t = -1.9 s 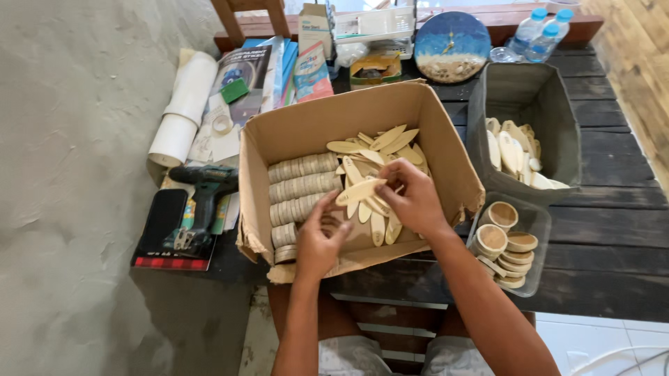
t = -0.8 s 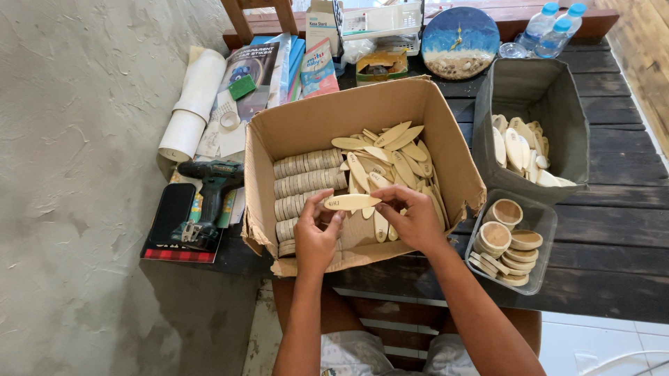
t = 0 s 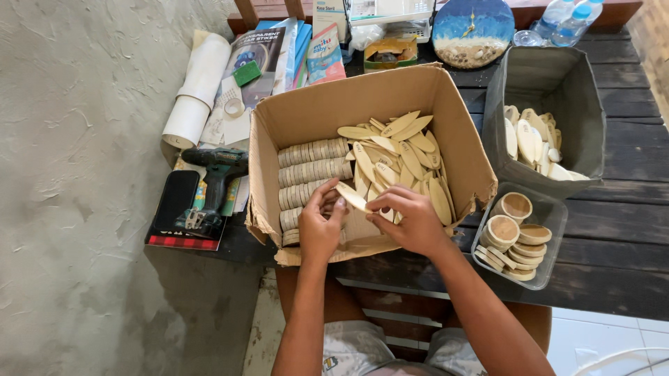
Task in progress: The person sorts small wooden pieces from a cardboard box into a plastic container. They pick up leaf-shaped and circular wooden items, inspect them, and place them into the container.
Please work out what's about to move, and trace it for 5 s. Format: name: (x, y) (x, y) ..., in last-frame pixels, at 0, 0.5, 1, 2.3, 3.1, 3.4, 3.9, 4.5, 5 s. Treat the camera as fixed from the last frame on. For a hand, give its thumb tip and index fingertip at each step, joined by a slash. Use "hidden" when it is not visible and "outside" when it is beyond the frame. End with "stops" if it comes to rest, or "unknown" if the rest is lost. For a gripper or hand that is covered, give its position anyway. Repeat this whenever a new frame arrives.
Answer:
leaf-shaped wooden piece: (353, 197) (361, 204) (365, 197) (373, 202) (530, 142) (533, 139) hidden hidden hidden
left hand: (341, 203)/(338, 179) (357, 206)/(351, 178) (351, 206)/(352, 189) (342, 202)/(336, 182) (347, 203)/(348, 189) stops
right hand: (368, 213)/(366, 208) (366, 227)/(373, 218) (375, 203)/(379, 200) (396, 207)/(389, 204) (517, 146)/(515, 142) (517, 147)/(517, 145) (410, 183)/(411, 175) (399, 193)/(399, 181) (396, 190)/(396, 182)

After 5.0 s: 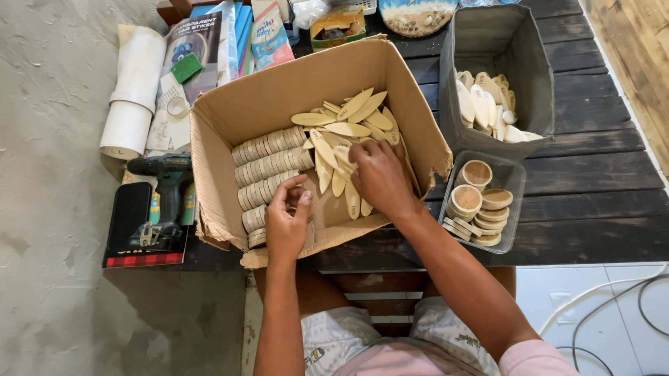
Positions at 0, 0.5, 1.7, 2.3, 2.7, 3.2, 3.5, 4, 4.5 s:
leaf-shaped wooden piece: (346, 158) (322, 190) (310, 185) (311, 185) (307, 183) (312, 181) (325, 187) (520, 82) (488, 114)
left hand: (308, 195)/(305, 178) (318, 202)/(312, 177) (301, 199)/(288, 170) (297, 195)/(290, 171) (291, 200)/(288, 168) (293, 192)/(290, 173) stops
right hand: (357, 172)/(356, 164) (337, 195)/(330, 191) (323, 195)/(325, 192) (328, 182)/(324, 177) (326, 186)/(324, 183) (333, 181)/(327, 170) (346, 195)/(339, 191) (531, 87)/(537, 75) (486, 120)/(485, 117)

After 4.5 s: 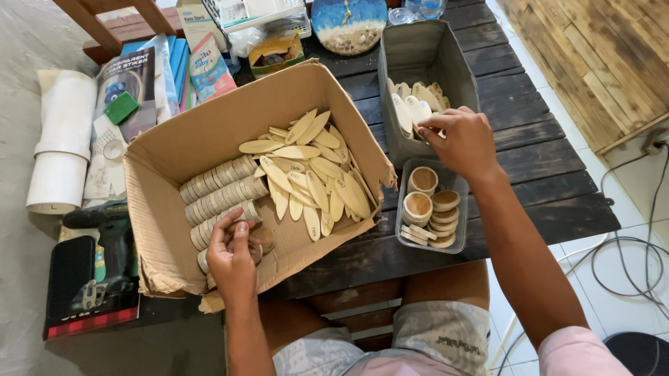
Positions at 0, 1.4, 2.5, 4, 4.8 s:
leaf-shaped wooden piece: (294, 153) (296, 144) (268, 213) (263, 221) (268, 224)
left hand: (242, 225)/(241, 212) (245, 227)/(243, 211) (265, 231)/(252, 216) (251, 232)/(243, 207) (248, 238)/(245, 201)
right hand: (422, 129)/(421, 127) (290, 173)/(286, 166) (285, 211)/(279, 206) (279, 223)/(278, 220) (278, 242)/(277, 232)

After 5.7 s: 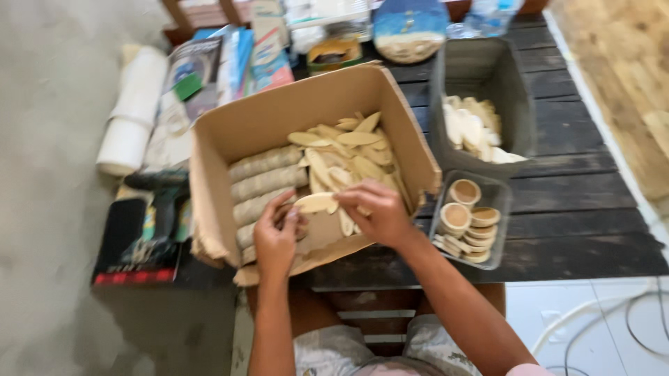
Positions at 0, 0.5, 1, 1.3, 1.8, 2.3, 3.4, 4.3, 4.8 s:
leaf-shaped wooden piece: (317, 202) (487, 130) (492, 142) (493, 140) hidden hidden hidden hidden hidden
right hand: (340, 200)/(331, 199) (509, 129)/(512, 129) (492, 143)/(496, 140) (491, 145)/(494, 148) (355, 205)/(353, 197) (356, 203)/(345, 179) (330, 214)/(323, 189) (337, 197)/(331, 189) (337, 195)/(330, 187)

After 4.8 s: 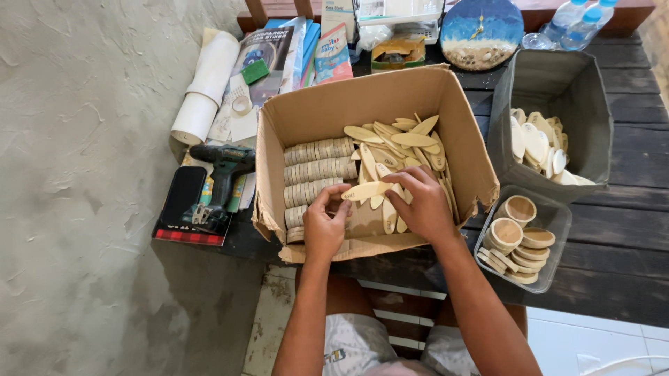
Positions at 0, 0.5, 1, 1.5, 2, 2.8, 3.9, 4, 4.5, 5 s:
leaf-shaped wooden piece: (367, 190) (366, 190) (359, 195) (363, 196) (365, 196) (569, 148) hidden hidden hidden hidden
left hand: (348, 202)/(350, 188) (347, 203)/(346, 184) (343, 202)/(337, 175) (347, 207)/(351, 187) (346, 203)/(351, 197) (352, 201)/(357, 195) (347, 200)/(352, 192) (349, 200)/(354, 192) (348, 205)/(346, 181) (351, 209)/(354, 188)
right hand: (388, 190)/(384, 181) (388, 190)/(384, 181) (375, 205)/(373, 197) (378, 200)/(379, 200) (390, 196)/(385, 192) (575, 150)/(578, 151) (395, 198)/(392, 174) (398, 201)/(397, 179) (379, 200)/(378, 197) (382, 193)/(382, 194)

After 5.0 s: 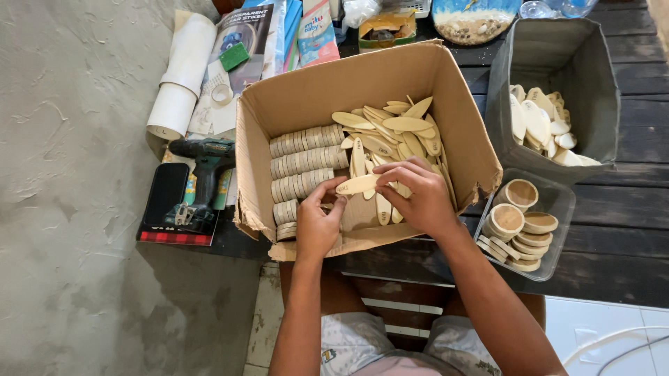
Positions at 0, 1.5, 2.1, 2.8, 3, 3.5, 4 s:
leaf-shaped wooden piece: (360, 184) (366, 186) (363, 187) (362, 188) (363, 187) (581, 103) (556, 127)
right hand: (375, 184)/(375, 185) (387, 181)/(389, 188) (385, 191)/(379, 171) (383, 194)/(379, 186) (382, 195)/(381, 188) (606, 124)/(621, 123) (550, 139)/(556, 137)

